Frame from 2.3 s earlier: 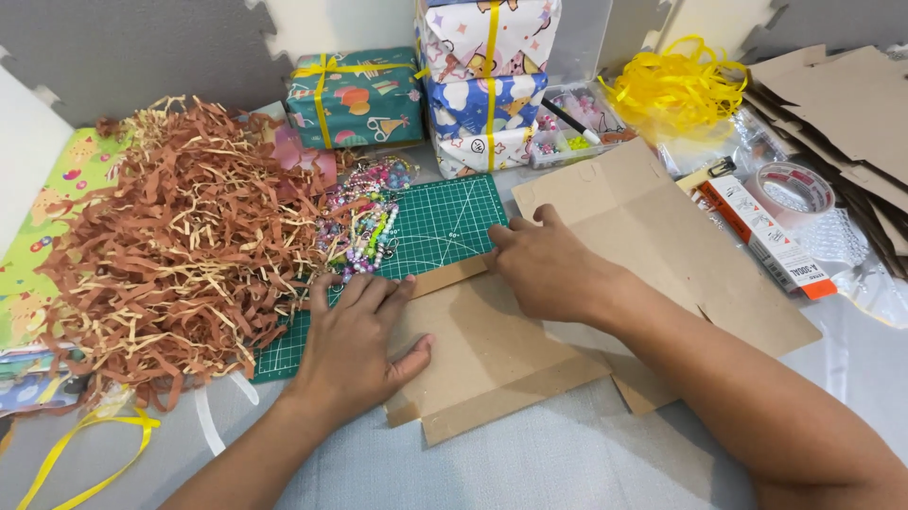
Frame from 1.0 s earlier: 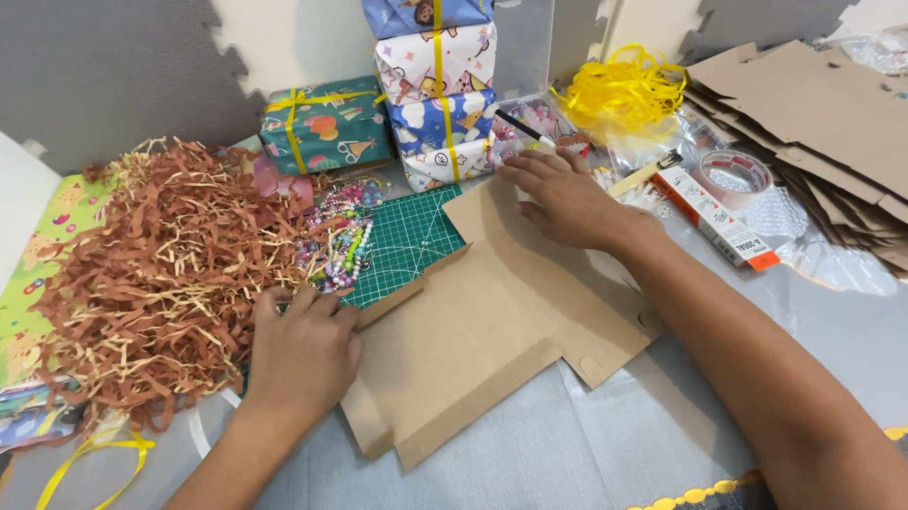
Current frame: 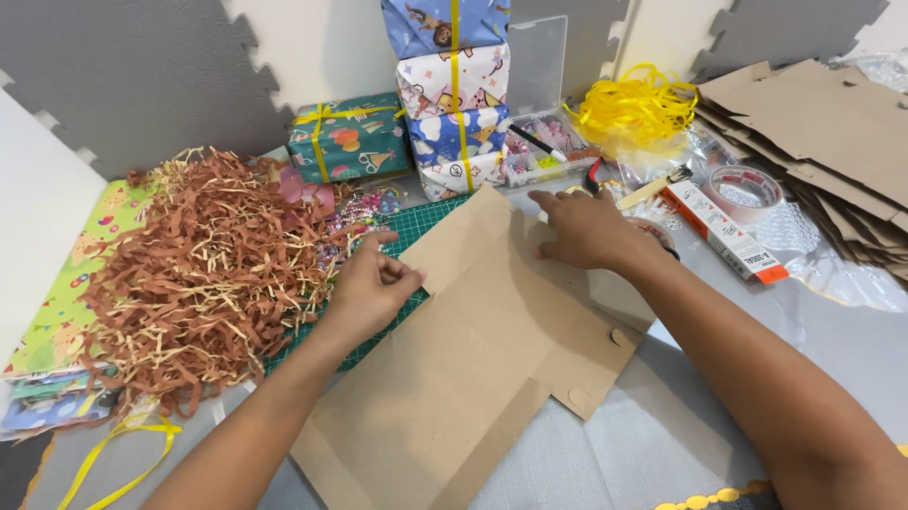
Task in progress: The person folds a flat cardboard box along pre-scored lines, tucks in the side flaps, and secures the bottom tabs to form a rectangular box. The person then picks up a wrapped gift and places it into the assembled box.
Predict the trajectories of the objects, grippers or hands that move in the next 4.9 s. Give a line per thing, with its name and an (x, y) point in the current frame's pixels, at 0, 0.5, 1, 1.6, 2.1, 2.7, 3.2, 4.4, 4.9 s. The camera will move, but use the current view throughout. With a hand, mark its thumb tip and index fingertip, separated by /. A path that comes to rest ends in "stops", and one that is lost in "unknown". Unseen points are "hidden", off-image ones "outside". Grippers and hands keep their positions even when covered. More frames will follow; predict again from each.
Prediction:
flat brown cardboard box blank: (468, 347) (470, 367) (444, 353) (461, 355) (455, 346) (455, 353) (456, 352) (505, 346) (426, 352)
left hand: (419, 275)/(393, 238) (393, 301)/(364, 257) (334, 303)/(309, 272) (392, 325)/(401, 312) (398, 323)/(387, 288) (396, 324)/(381, 276) (395, 324)/(386, 280) (401, 368)/(409, 351) (367, 233)/(399, 220)
right hand: (539, 251)/(536, 196) (500, 264)/(482, 218) (506, 252)/(508, 214) (509, 245)/(525, 246) (475, 294)/(467, 284) (462, 321)/(465, 291) (484, 243)/(484, 233) (582, 201)/(601, 202) (587, 354)/(574, 354)

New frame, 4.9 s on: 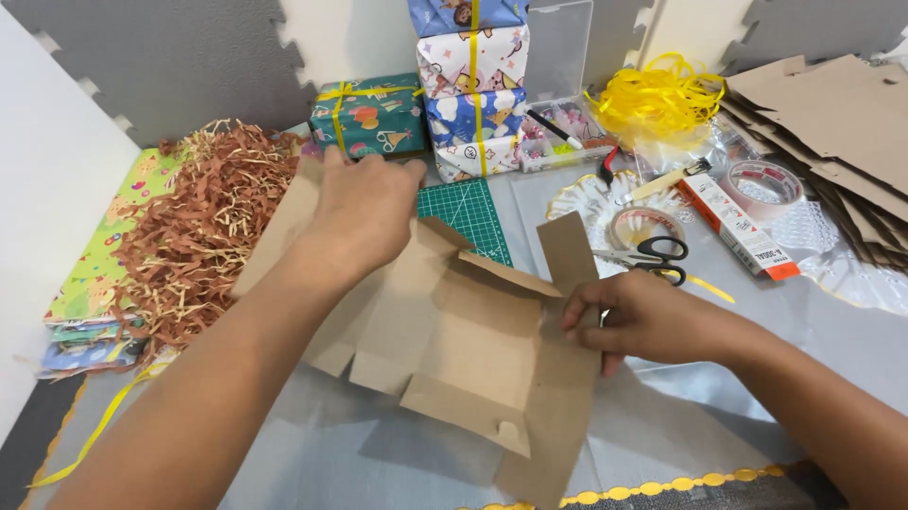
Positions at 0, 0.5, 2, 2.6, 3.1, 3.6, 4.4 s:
flat brown cardboard box blank: (426, 326) (446, 313) (426, 307) (430, 320) (444, 326) (446, 331) (295, 355)
teal wrapped gift with yellow ribbon: (369, 118) (369, 118) (345, 108) (502, 183) (497, 193) (495, 190) (460, 259)
left hand: (376, 208)/(407, 198) (466, 392)/(449, 355) (464, 415)/(478, 425) (466, 418)/(469, 433) (477, 419)/(472, 439) (480, 449)/(481, 450) (411, 319)/(363, 249)
right hand: (582, 337)/(570, 337) (568, 371)/(544, 350) (371, 130)/(344, 86) (535, 228)/(529, 177) (516, 243)/(502, 198) (513, 245)/(497, 188) (525, 315)/(514, 246)

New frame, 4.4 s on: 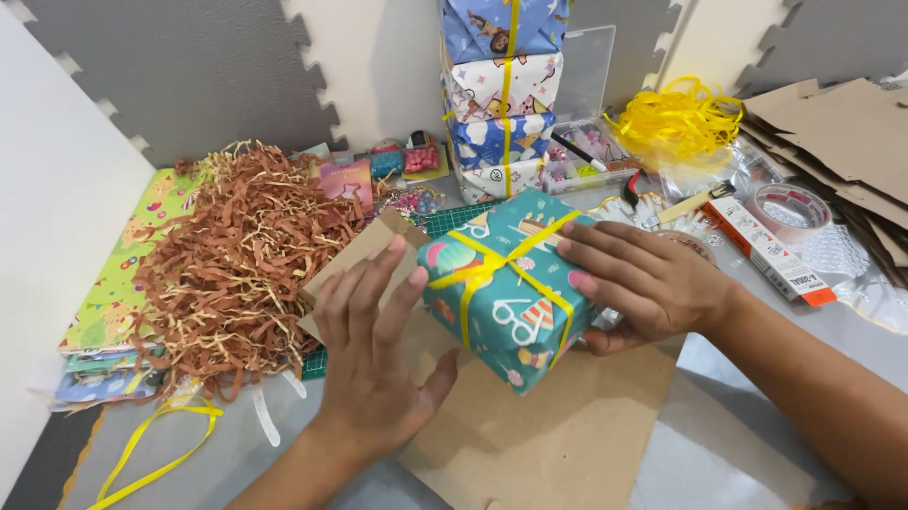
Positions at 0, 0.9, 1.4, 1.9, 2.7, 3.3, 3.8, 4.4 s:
flat brown cardboard box blank: (525, 404) (525, 404) (525, 404) (525, 404) (525, 404) (525, 404) (503, 381) (541, 377)
teal wrapped gift with yellow ribbon: (511, 286) outside outside outside (10, 492) (27, 492) stops
pile of brown shredded paper: (241, 266) (241, 266) (241, 266) (255, 228) (254, 243) stops
loose strip of yellow ribbon: (159, 439) (159, 439) (159, 439) (159, 439) (186, 380) (208, 381) stops
left hand: (461, 349)/(424, 280) outside outside outside outside outside (383, 446)/(388, 363) (357, 310)/(323, 291)
right hand: (577, 344)/(572, 275) (247, 465)/(183, 426) (201, 377)/(191, 376) (265, 256)/(269, 256) (202, 369)/(214, 361) (390, 362)/(386, 340) (569, 352)/(550, 296) (617, 349)/(625, 338)

